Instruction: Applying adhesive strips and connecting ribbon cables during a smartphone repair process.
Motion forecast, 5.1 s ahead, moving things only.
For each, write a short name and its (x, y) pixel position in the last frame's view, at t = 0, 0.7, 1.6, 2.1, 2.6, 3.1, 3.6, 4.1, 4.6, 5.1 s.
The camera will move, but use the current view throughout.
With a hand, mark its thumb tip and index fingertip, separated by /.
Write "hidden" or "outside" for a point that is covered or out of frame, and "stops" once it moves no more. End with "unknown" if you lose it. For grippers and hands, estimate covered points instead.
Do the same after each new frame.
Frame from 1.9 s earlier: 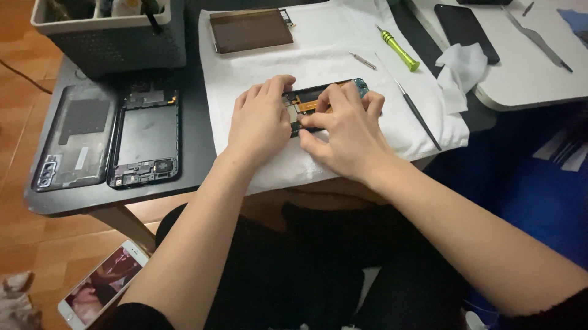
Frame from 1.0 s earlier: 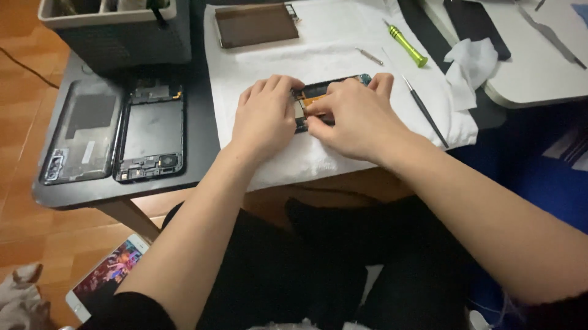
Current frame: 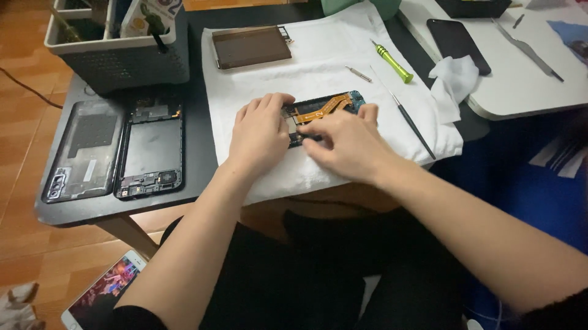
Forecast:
left hand: (277, 121)/(290, 101) (290, 115)/(291, 98) (291, 115)/(291, 98) (291, 114)/(290, 98) (324, 141)/(295, 94) (323, 141)/(294, 93) (320, 134)/(296, 91) (309, 128)/(286, 86) (297, 121)/(272, 83) (298, 120)/(270, 80)
right hand: (305, 142)/(302, 135) (359, 110)/(351, 103) (356, 109)/(354, 103) (356, 108)/(352, 107) (360, 103)/(352, 103) (363, 109)/(351, 108) (362, 101)/(348, 108) (320, 59)/(309, 51) (300, 49)/(301, 51) (309, 50)/(307, 51)

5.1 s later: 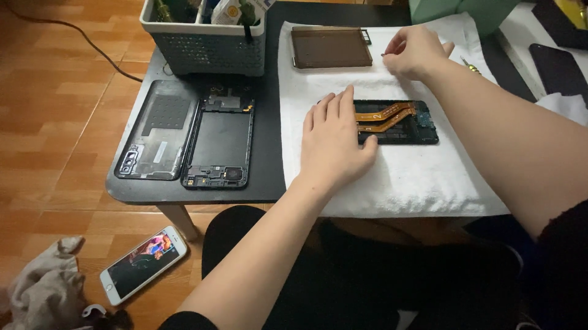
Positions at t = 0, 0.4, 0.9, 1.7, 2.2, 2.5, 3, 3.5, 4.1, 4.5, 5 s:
tiny dark phone component: (383, 56) (417, 78) (418, 118) (421, 121) (418, 120) (420, 114) (430, 115) (420, 107) (421, 114) stops
left hand: (373, 136)/(350, 88) (371, 135)/(348, 88) (363, 128)/(356, 92) stops
right hand: (390, 59)/(387, 60) (415, 82)/(422, 80) (425, 120)/(423, 121) (427, 121)/(427, 125) (423, 125)/(430, 123) (425, 117)/(426, 117) (438, 117)/(429, 120) (427, 112)/(423, 100) (440, 108)/(427, 105) (429, 126)/(422, 115) (430, 126)/(425, 118)

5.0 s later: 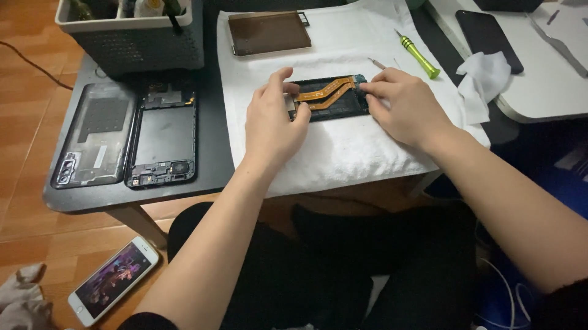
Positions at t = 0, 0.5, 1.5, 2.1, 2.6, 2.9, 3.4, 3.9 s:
left hand: (303, 109)/(289, 72) (303, 109)/(289, 72) (304, 108)/(293, 77) (311, 110)/(309, 87) (360, 85)/(358, 77) (358, 83)/(362, 71) (345, 82)/(354, 78) (349, 80)/(353, 74)
right hand: (369, 96)/(364, 90) (371, 97)/(364, 88) (362, 92)/(368, 85) (364, 92)/(365, 89) (371, 87)/(372, 93) (372, 81)/(373, 86) (368, 80)/(367, 92) (369, 77)/(367, 86)

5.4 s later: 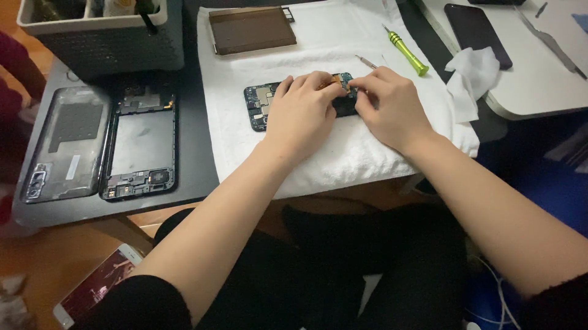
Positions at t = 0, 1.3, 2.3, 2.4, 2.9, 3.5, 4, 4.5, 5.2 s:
thin silver screwdriver bit: (367, 62) (367, 62) (367, 62) (367, 62) (367, 62) (367, 62) (365, 46) (386, 73) (386, 86)
left hand: (327, 107)/(340, 96) (323, 103)/(339, 90) (323, 105)/(339, 91) (322, 104)/(339, 92) (320, 104)/(338, 91) (325, 106)/(339, 96) (330, 90)/(339, 94) (218, 45)/(218, 26) (215, 48)/(219, 42)
right hand: (363, 90)/(352, 83) (362, 96)/(346, 92) (362, 94)/(353, 97) (363, 94)/(351, 95) (362, 95)/(349, 92) (373, 80)/(363, 71) (371, 54)/(374, 62) (386, 75)/(382, 73) (385, 89)/(384, 86)

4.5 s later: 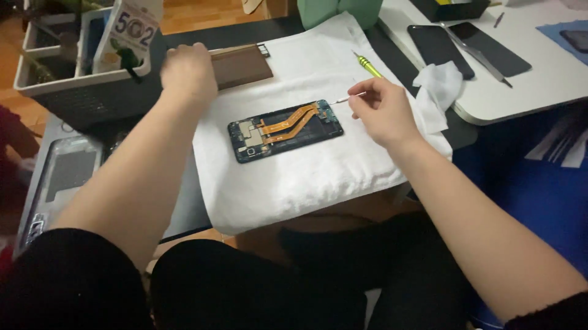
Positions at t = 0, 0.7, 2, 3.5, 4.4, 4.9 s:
thin silver screwdriver bit: (351, 96) (352, 108) (351, 112) (350, 113) (349, 104) (338, 106)
left hand: (200, 84)/(199, 67) (198, 86)/(202, 80) (202, 80)/(208, 79) (213, 71)/(207, 65) (303, 93)/(315, 92) (324, 112)/(330, 108)
right hand: (354, 97)/(351, 95) (355, 110)/(354, 107) (351, 113)/(350, 110) (351, 114)/(349, 111) (353, 88)/(354, 103) (341, 83)/(344, 103)

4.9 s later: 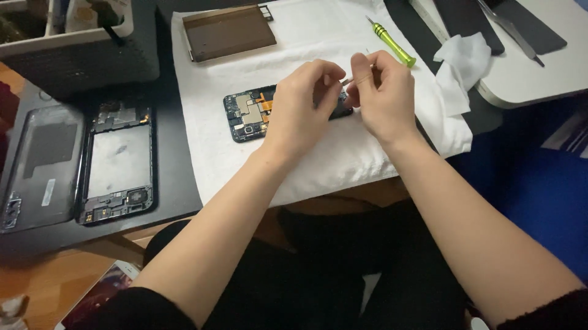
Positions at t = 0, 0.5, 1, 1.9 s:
right hand: (355, 52)/(356, 77) (367, 45)/(358, 74) (362, 50)/(355, 75) (355, 68)/(353, 81)

